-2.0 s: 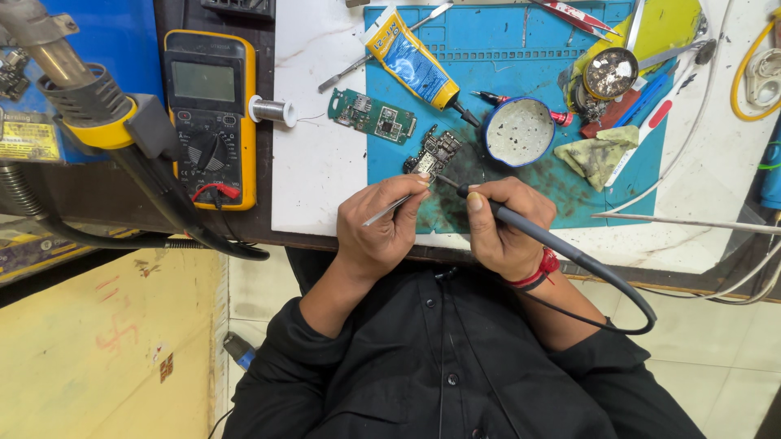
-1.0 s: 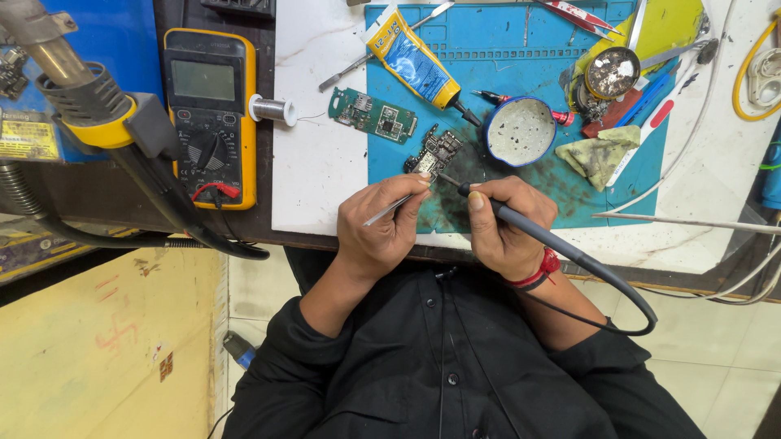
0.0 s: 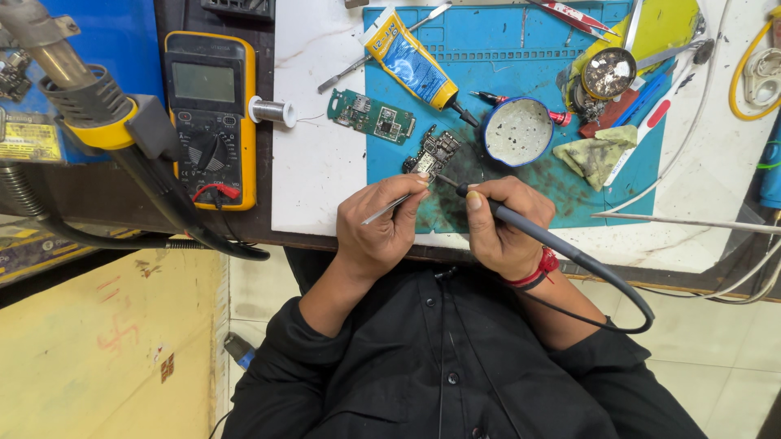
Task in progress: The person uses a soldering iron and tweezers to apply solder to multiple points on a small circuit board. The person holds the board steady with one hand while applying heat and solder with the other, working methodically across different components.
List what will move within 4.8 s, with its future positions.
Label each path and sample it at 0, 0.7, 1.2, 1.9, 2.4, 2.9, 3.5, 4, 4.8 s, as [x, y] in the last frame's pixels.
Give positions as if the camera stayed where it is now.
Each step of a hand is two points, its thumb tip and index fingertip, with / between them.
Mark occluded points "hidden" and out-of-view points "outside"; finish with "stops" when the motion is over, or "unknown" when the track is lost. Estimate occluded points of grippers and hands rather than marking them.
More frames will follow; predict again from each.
dark grey soldering iron: [524, 226] [523, 226] [523, 227] [522, 226] [525, 226] [522, 226] [524, 226] [508, 237] [503, 248]
right hand: [472, 189]/[477, 192] [471, 191]/[476, 194] [472, 191]/[477, 194] [471, 191]/[476, 193] [471, 189]/[475, 192] [470, 190]/[475, 194] [471, 191]/[476, 194] [478, 206]/[489, 196] [466, 218]/[476, 209]

